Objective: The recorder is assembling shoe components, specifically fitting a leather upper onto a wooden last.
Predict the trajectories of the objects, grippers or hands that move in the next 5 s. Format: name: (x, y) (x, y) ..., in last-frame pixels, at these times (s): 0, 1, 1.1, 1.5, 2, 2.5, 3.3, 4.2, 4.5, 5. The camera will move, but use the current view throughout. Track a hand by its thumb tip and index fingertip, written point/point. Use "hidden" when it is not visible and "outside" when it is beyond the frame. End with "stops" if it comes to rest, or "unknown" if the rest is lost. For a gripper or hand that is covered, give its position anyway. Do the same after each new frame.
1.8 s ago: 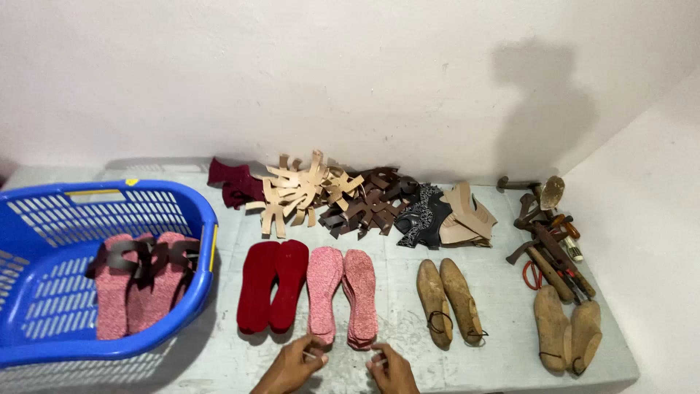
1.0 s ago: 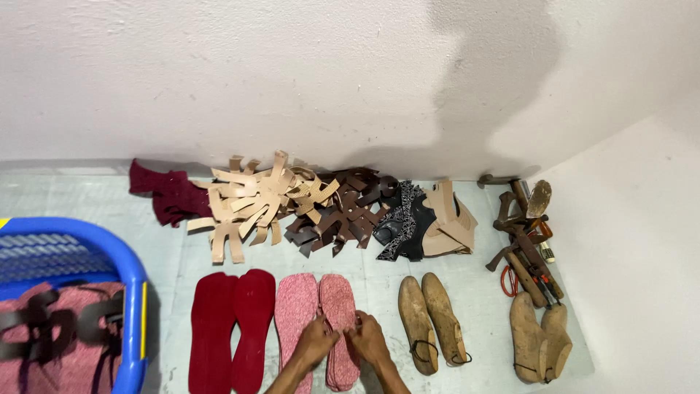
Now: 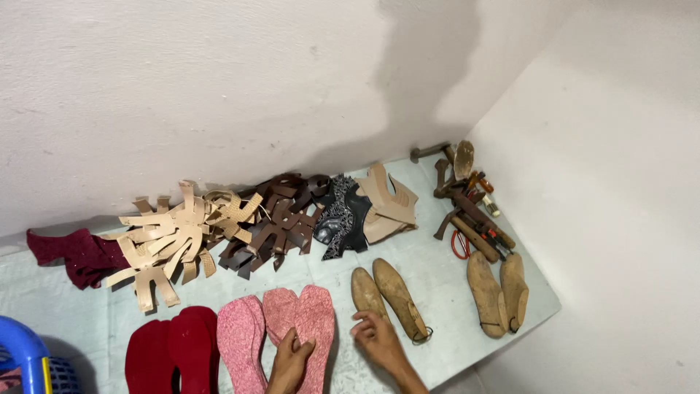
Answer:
pink speckled insole: (314, 337) (362, 322) (355, 320) (360, 309) (288, 294) (243, 303) (175, 300) (96, 309) (92, 309) hidden
wooden shoe last: (399, 300) (389, 305) (389, 302) (378, 290) (322, 308) (293, 314) (257, 312) (215, 312) (215, 312) (206, 315)
left hand: (314, 341)/(309, 338) (366, 328)/(359, 325) (358, 325)/(348, 324) (345, 303)/(344, 308) (336, 340)/(292, 308) (307, 367)/(240, 312) (254, 371)/(194, 314) (202, 356)/(133, 328) (204, 355)/(133, 329) (185, 371)/(111, 336)
right hand: (353, 335)/(354, 320) (403, 318)/(424, 287) (404, 316)/(425, 290) (404, 324)/(406, 287) (339, 360)/(351, 306) (309, 349)/(324, 311) (261, 386)/(289, 308) (288, 367)/(288, 340) (288, 362)/(277, 347) (303, 359)/(305, 337)

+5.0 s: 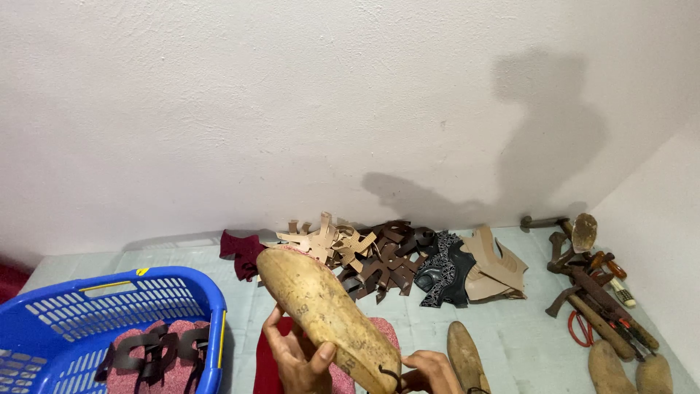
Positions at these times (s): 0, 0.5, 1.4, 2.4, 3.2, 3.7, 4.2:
pink speckled insole: hidden hidden hidden (376, 306) (378, 306) (378, 309) (383, 324)
wooden shoe last: (328, 315) (323, 316) (334, 340) (390, 356) (391, 360) (392, 362) (385, 368)
left hand: (329, 337)/(282, 302) (307, 324)/(288, 295) (310, 342)/(312, 312) (384, 377)/(364, 319) outside/(368, 316) outside/(368, 317) (385, 370)/(378, 341)
right hand: (403, 377)/(406, 357) (418, 386)/(423, 389) (411, 348)/(403, 352) (387, 344)/(403, 282) (386, 332)/(389, 289) (392, 330)/(389, 293) (392, 351)/(391, 332)

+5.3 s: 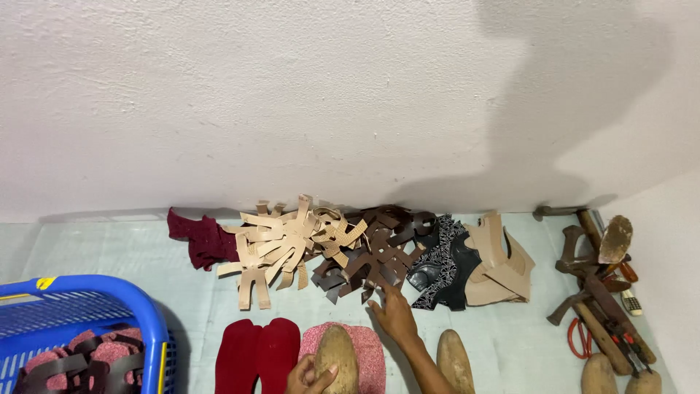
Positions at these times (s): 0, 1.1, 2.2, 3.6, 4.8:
wooden shoe last: (336, 367) (335, 379) outside outside outside
dark brown leather upper: (378, 263) (400, 291) outside outside outside
left hand: (332, 367)/(326, 359) (328, 377)/(326, 363) outside outside outside
right hand: (370, 303)/(381, 287) (412, 309)/(423, 289) outside outside/(393, 393) outside

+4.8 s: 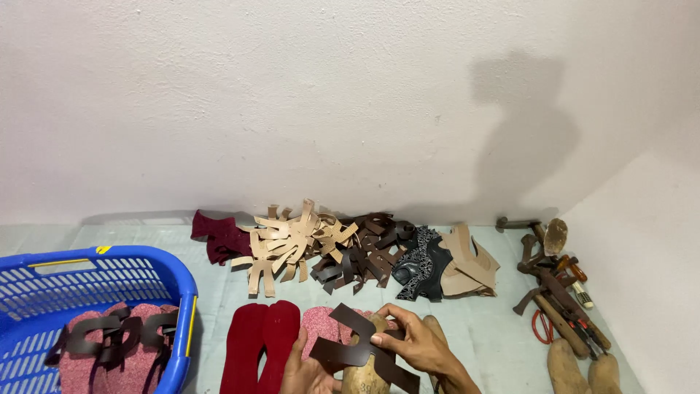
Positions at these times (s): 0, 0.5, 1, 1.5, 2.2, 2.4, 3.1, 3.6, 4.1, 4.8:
pink speckled insole: hidden hidden hidden hidden hidden hidden hidden (364, 311) (365, 338) (366, 318)
wooden shoe last: (366, 372) (366, 373) (365, 375) (370, 366) (370, 359) (369, 359) (361, 355) (358, 355) (353, 364) (353, 365)
dark brown leather upper: (365, 346) (362, 345) (364, 347) (365, 339) (366, 329) (369, 328) (364, 336) (355, 348) (344, 367) (357, 355)
left hand: (301, 327)/(348, 336) (320, 300)/(319, 292) (357, 339)/(357, 320) (357, 324)/(332, 279) (367, 321)/(331, 294) (368, 326)/(348, 308) (357, 328)/(355, 327) (344, 339)/(347, 334) (334, 358)/(337, 349) (349, 343)/(354, 344)
right hand: (375, 341)/(382, 329) (370, 341)/(381, 328) (367, 344)/(375, 330) (371, 340)/(376, 323) (377, 327)/(383, 315) (378, 329)/(384, 316) (383, 341)/(393, 320) (406, 335)/(401, 335) (394, 353)/(391, 357) (382, 340)/(377, 343)

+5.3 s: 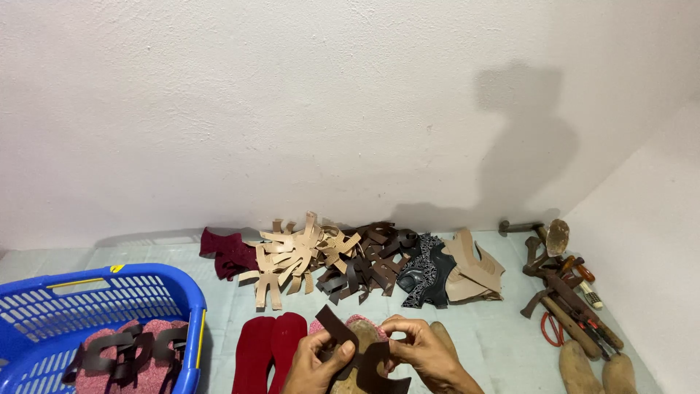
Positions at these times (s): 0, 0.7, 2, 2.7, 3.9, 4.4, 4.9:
pink speckled insole: (365, 321) (362, 308) (369, 306) (376, 304) stops
wooden shoe last: (355, 370) (359, 364) (369, 362) (379, 363) (386, 361) stops
dark brown leather upper: (359, 356) (365, 341) (367, 334) (370, 336) (376, 338) stops
left hand: (352, 343)/(356, 346) (355, 329)/(353, 327) (363, 330)/(359, 326) (338, 312)/(344, 321) (355, 315)/(364, 317) (361, 318)/(369, 320) (358, 316)/(363, 322)
right hand: (380, 342)/(375, 338) (376, 343)/(374, 328) (376, 333)/(372, 324) (385, 331)/(380, 323) (394, 331)/(384, 321) (393, 333)/(383, 324) (391, 330)/(389, 320)

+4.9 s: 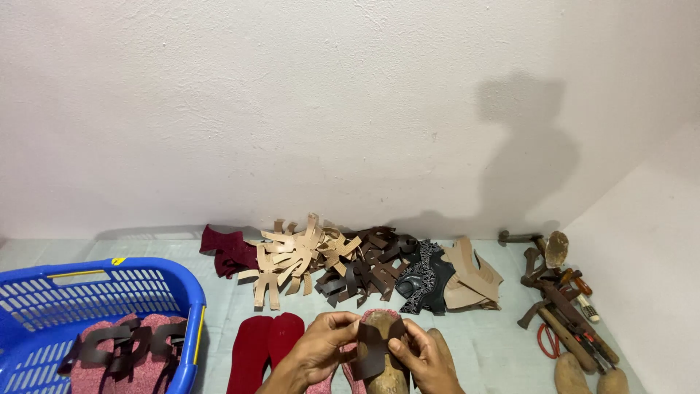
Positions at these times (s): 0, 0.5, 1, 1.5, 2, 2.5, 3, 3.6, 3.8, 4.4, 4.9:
pink speckled insole: (381, 313) (372, 327) (368, 328) (365, 330) (373, 355) (367, 364) (367, 372) (365, 369) (365, 365) (362, 344) (361, 352)
wooden shoe last: (385, 370) (378, 379) (378, 387) (378, 385) (379, 387) (373, 391) outside outside outside (370, 385) (374, 389)
dark brown leather upper: (377, 346) (368, 360) (364, 369) (363, 382) (370, 377) (366, 384) (359, 391) (357, 388) (357, 385) (357, 367) (358, 372)
left hand: (360, 321)/(364, 328) (379, 348)/(364, 339) (387, 342)/(364, 344) (376, 334)/(359, 343) (357, 336)/(344, 349) (349, 346)/(336, 363) (346, 349)/(336, 368) (342, 344)/(338, 361) (344, 342)/(337, 361) (343, 330)/(334, 353) (365, 373)/(360, 364)
right hand: (392, 336)/(389, 327) (377, 353)/(374, 343) (372, 370)/(372, 359) (368, 369)/(377, 343) (397, 365)/(395, 349) (392, 357)/(389, 352) (376, 367)/(375, 365) (376, 375)/(356, 345) (373, 370)/(364, 343) outside/(366, 341) outside/(371, 357)

